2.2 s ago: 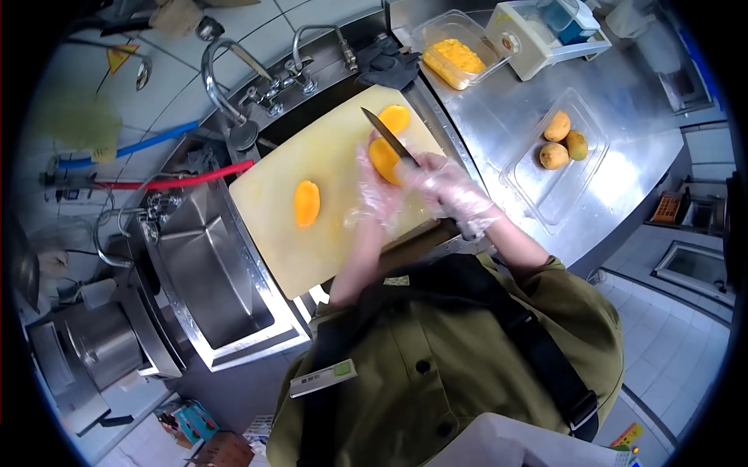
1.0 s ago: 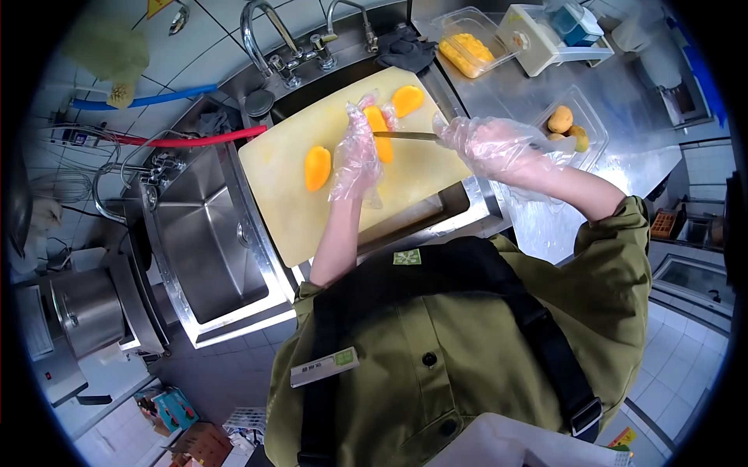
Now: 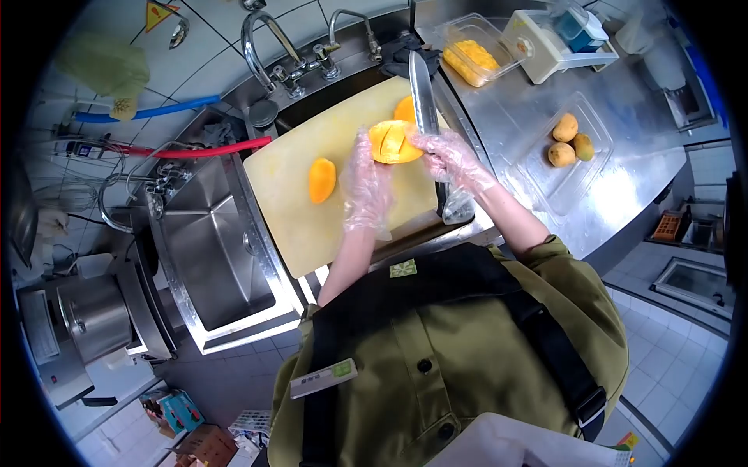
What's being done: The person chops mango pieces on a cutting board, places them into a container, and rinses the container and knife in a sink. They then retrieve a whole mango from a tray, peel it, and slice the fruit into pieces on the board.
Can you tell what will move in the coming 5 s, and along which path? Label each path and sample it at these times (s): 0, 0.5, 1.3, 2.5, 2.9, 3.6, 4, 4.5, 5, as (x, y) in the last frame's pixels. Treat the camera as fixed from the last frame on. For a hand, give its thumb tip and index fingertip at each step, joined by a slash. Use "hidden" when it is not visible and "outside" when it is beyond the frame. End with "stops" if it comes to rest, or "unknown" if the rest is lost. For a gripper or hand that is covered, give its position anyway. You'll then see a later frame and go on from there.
kitchen knife with black handle: (429, 126) (402, 148) (429, 131) (398, 149) (402, 143) (381, 172) (381, 171) (386, 176) (391, 181)
mango half: (394, 141) (361, 155) (390, 147) (385, 173) (372, 176) (371, 178) (372, 180) (372, 194) (380, 190)
left hand: (355, 136)/(373, 125) (316, 140)/(353, 128) (361, 145)/(377, 138) (376, 177)/(375, 159) (375, 188)/(364, 171) (386, 191)/(371, 170) (382, 194)/(375, 178) (381, 206)/(374, 191) (381, 199)/(376, 178)
right hand: (414, 138)/(414, 140) (441, 162)/(429, 149) (411, 154)/(413, 153) (398, 157)/(391, 162) (416, 159)/(410, 146) (411, 181)/(392, 159) (402, 181)/(391, 166) (398, 185)/(396, 177) (418, 189)/(406, 173)

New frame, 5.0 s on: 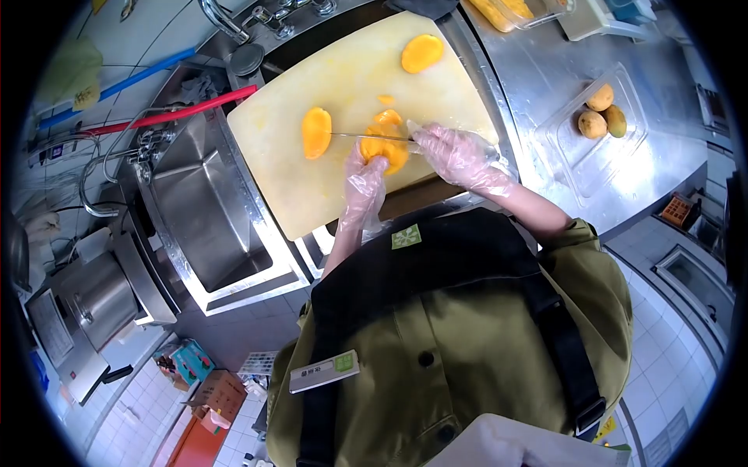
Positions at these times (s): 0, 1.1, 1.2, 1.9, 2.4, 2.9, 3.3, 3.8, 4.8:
kitchen knife with black handle: (397, 139) (381, 133) (380, 133) (408, 130) (394, 137) (382, 139) (389, 128) (394, 133) (401, 130)
mango half: (385, 149) (379, 152) (379, 153) (375, 136) (380, 133) (374, 135) stops
left hand: (385, 161)/(380, 135) (385, 156)/(380, 149) (384, 159)/(378, 150) (379, 146)/(375, 133) (389, 140)/(380, 120) (380, 149)/(374, 129) (384, 149)/(375, 135) (378, 146)/(364, 134) (371, 149)/(359, 137)
right hand: (429, 150)/(416, 131) (401, 147)/(397, 129) (400, 143)/(399, 134) (427, 152)/(419, 138) (425, 158)/(415, 133) (405, 156)/(398, 132) (406, 144)/(403, 134) (414, 151)/(415, 146) (422, 148)/(422, 141)

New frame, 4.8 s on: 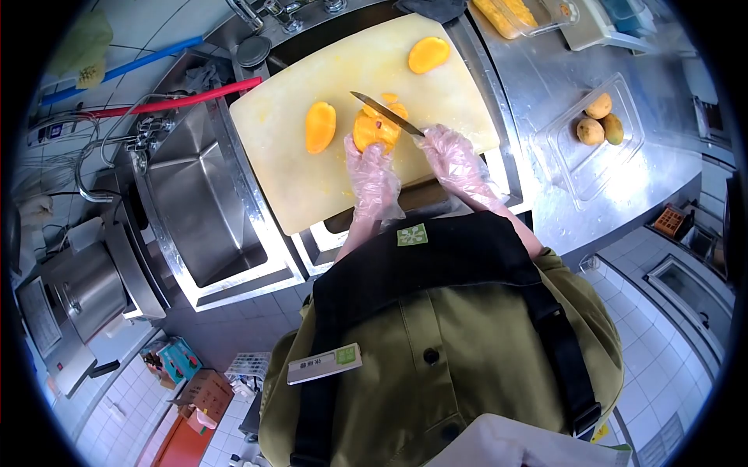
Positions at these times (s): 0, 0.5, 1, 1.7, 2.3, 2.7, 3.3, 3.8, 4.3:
kitchen knife with black handle: (407, 126) (416, 128) (415, 127) (411, 122) (396, 125) (389, 127) (401, 119) (391, 131) (393, 127)
left hand: (377, 143)/(365, 132) (373, 146)/(362, 122) (386, 144)/(369, 131) (384, 128)/(374, 122) (386, 130)/(385, 117) (375, 136)/(384, 127) (370, 143)/(374, 134) (369, 136)/(369, 128) (384, 136)/(383, 125)
right hand: (427, 145)/(427, 138) (436, 141)/(435, 130) (432, 151)/(430, 140) (439, 147)/(435, 132) (421, 148)/(415, 121) (405, 143)/(407, 127) (415, 139)/(410, 123) (420, 162)/(417, 138) (415, 135)/(415, 129)

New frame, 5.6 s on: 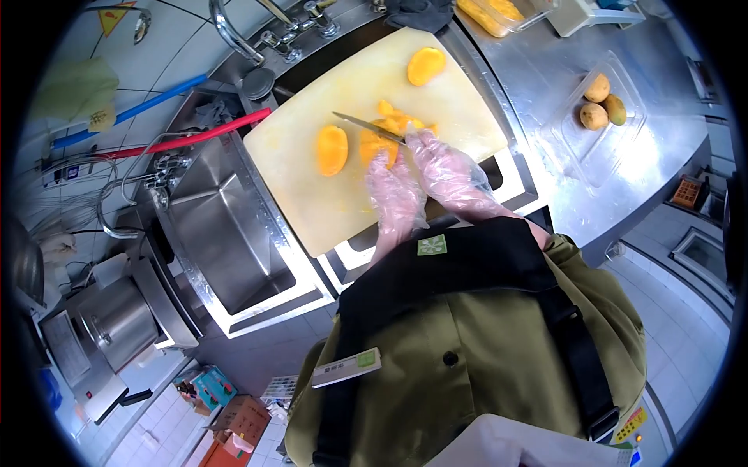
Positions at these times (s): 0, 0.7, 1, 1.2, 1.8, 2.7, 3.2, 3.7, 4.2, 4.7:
kitchen knife with black handle: (395, 138) (398, 124) (399, 139) (397, 141) (405, 126) (409, 132) (435, 130) (410, 133) (408, 133) (417, 143)
mango half: (378, 147) (379, 149) (377, 146) (380, 147) (376, 144) (375, 138) (296, 76) hidden hidden hidden
mango half: (332, 151) (332, 151) (332, 151) (332, 151) (332, 151) (332, 151) (332, 151) (348, 140) (349, 141) (352, 133)
left hand: (386, 152)/(397, 142) (390, 158)/(392, 147) (396, 156)/(399, 149) (398, 153)/(402, 143) (378, 155)/(376, 137) (382, 138)/(381, 132) (306, 76)/(304, 71) (359, 150)/(335, 141) (310, 136)/(335, 112) (325, 128)/(341, 100)
right hand: (416, 142)/(417, 137) (417, 147)/(412, 130) (422, 158)/(420, 143) (418, 153)/(420, 150) (421, 141)/(416, 142) (428, 140)/(428, 146) (453, 140)/(455, 145) (428, 148)/(424, 143) (446, 146)/(428, 119) (455, 158)/(434, 132)

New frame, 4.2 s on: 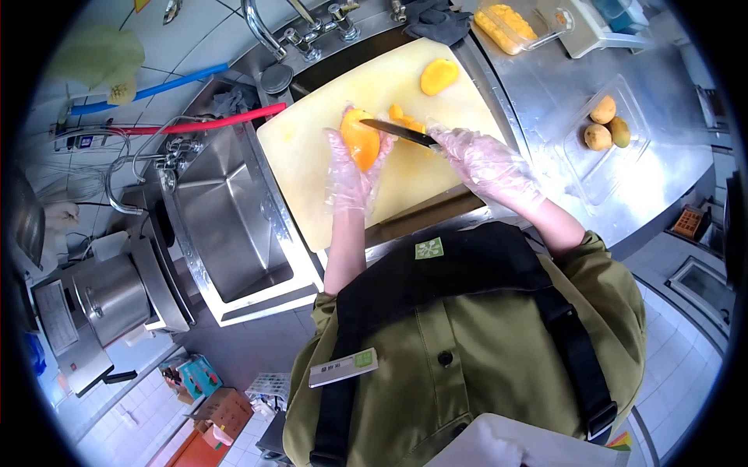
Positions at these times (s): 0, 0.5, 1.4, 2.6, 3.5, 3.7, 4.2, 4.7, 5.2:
kitchen knife with black handle: (416, 138) (424, 148) (441, 144) (437, 115) (410, 151) (407, 155) (403, 149) (403, 148) (402, 163)
mango half: (360, 139) (364, 132) (371, 129) (405, 135) (392, 149) (395, 150) (400, 164) (394, 170) (384, 162)
left hand: (323, 131)/(349, 112) (338, 125)/(356, 101) (346, 115)/(359, 92) (376, 126)/(374, 115) (386, 155)/(386, 143) (389, 159)/(389, 148) (401, 169)/(402, 160) (393, 186)/(391, 170) (397, 184)/(385, 168)
right hand: (452, 152)/(436, 126) (459, 165)/(441, 138) (474, 162)/(461, 140) (422, 139)/(423, 137) (446, 166)/(431, 145) (448, 170)/(427, 146) (432, 168)/(420, 148) (422, 160)/(415, 147) (436, 182)/(422, 155)

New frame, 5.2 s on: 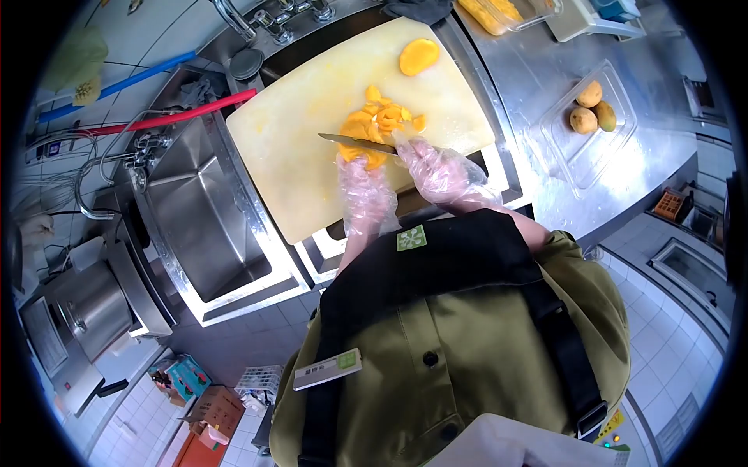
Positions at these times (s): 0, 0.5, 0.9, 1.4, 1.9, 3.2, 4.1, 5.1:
kitchen knife with black handle: (381, 147) (381, 131) (380, 138) (379, 132) (384, 129) (385, 127) (389, 116) (385, 120)
left hand: (376, 170)/(363, 153) (372, 163)/(359, 144) (351, 158)/(350, 143) (353, 162)/(350, 144) (359, 166)/(355, 144) (353, 150)/(355, 137) (369, 153)/(368, 141) (367, 161)/(367, 149)
right hand: (418, 166)/(403, 138) (407, 149)/(402, 131) (407, 158)/(402, 133) (401, 149)/(398, 136) (410, 147)/(405, 131) (410, 148)/(402, 130) (407, 140)/(407, 126) (410, 147)/(398, 123)

